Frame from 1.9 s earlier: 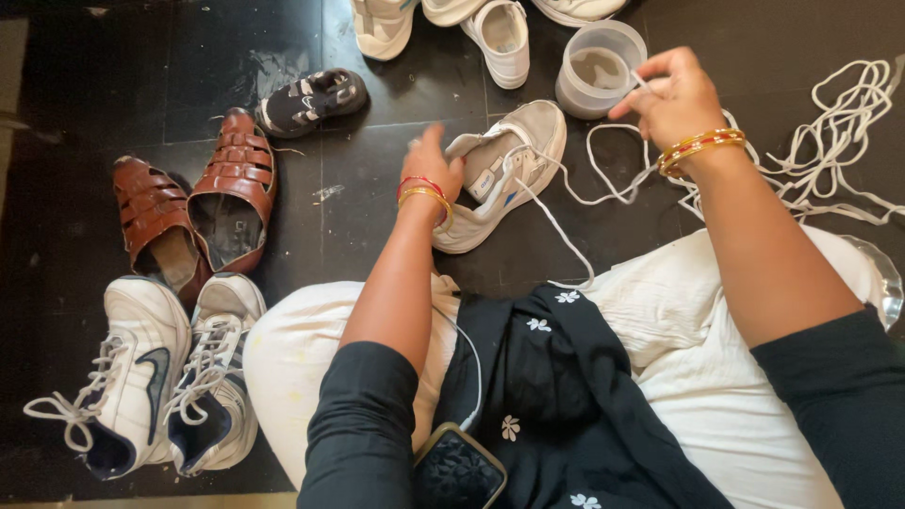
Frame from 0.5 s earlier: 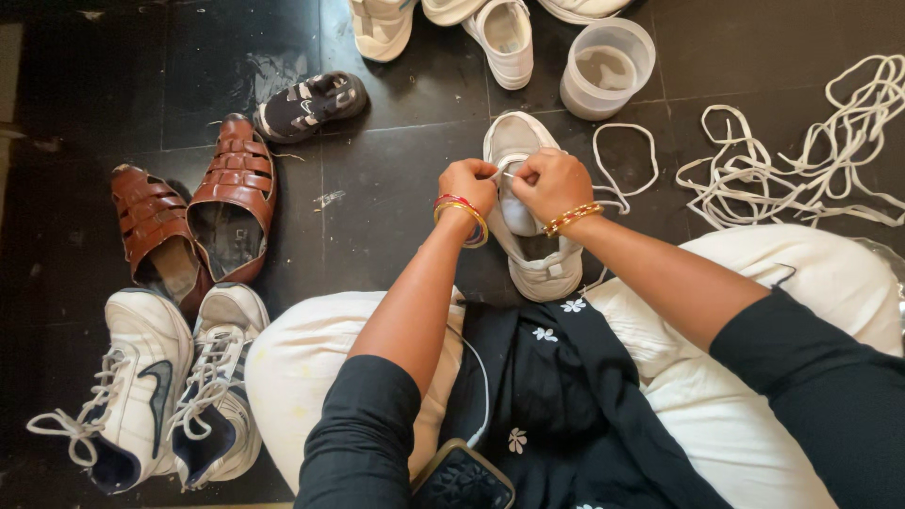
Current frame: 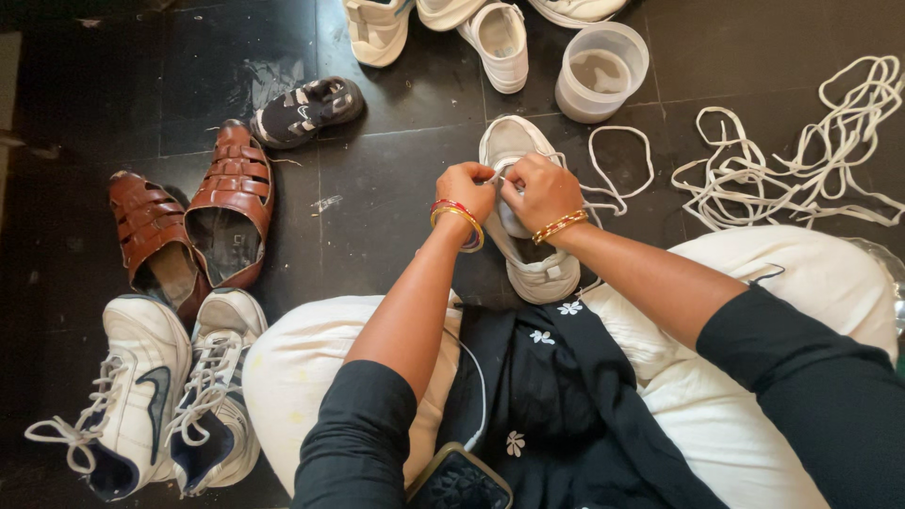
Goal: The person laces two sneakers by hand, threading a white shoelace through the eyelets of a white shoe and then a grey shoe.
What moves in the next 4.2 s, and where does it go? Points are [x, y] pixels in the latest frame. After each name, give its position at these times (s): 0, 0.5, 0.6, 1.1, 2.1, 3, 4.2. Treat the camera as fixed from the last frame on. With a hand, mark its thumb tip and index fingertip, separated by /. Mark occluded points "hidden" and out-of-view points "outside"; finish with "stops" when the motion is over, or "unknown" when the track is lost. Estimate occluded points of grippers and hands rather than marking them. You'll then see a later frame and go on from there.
white sneaker with grey mesh toe: [527, 212] [525, 210] [526, 211] [528, 214] [518, 172] [496, 195] [490, 189]
white shoelace: [604, 184] [600, 183] [600, 183] [596, 189] [555, 204] [559, 205] [519, 179]
left hand: [491, 182]/[490, 172] [490, 178]/[487, 177] [486, 174]/[490, 174] [488, 172]/[483, 169] [464, 173]/[484, 150] [478, 191]/[494, 162] [472, 183]/[476, 135]
right hand: [505, 182]/[513, 182] [502, 182]/[507, 179] [503, 182]/[505, 178] [498, 179]/[495, 172] [621, 76]/[620, 71] [546, 164]/[543, 152] [544, 154]/[546, 143]

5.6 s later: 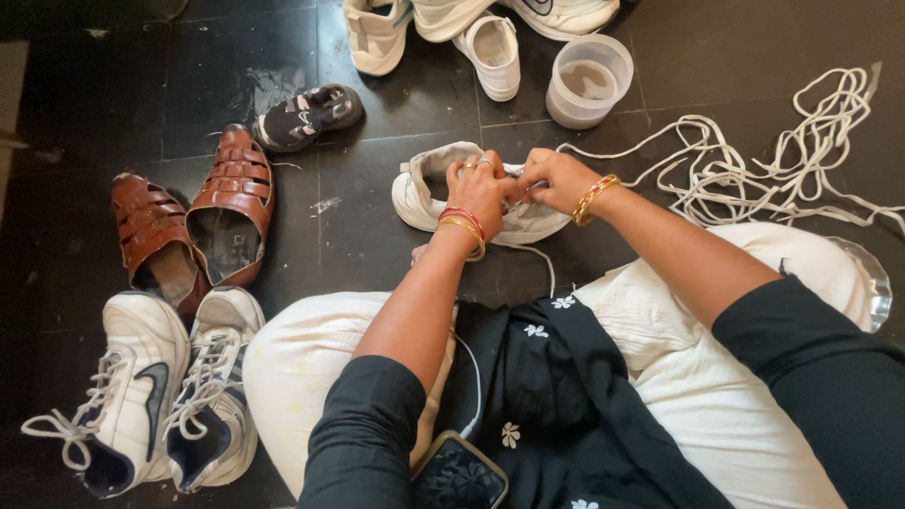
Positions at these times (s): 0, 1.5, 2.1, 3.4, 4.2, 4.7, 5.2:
white sneaker with grey mesh toe: [481, 195] [496, 190] [489, 162] [503, 176] [513, 224] [467, 152] [476, 180]
white shoelace: [544, 177] [551, 175] [516, 140] [525, 139] [543, 184] [498, 101] [505, 149]
left hand: [499, 208]/[515, 202] [514, 189]/[525, 174] [506, 171]/[505, 163] [518, 180]/[516, 176] [529, 225]/[528, 220] [480, 149]/[475, 147] [495, 177]/[493, 173]
right hand: [532, 200]/[523, 193] [531, 186]/[527, 183] [520, 168]/[525, 164] [640, 336]/[637, 231] outside [799, 189]/[753, 131] [520, 186]/[533, 176]

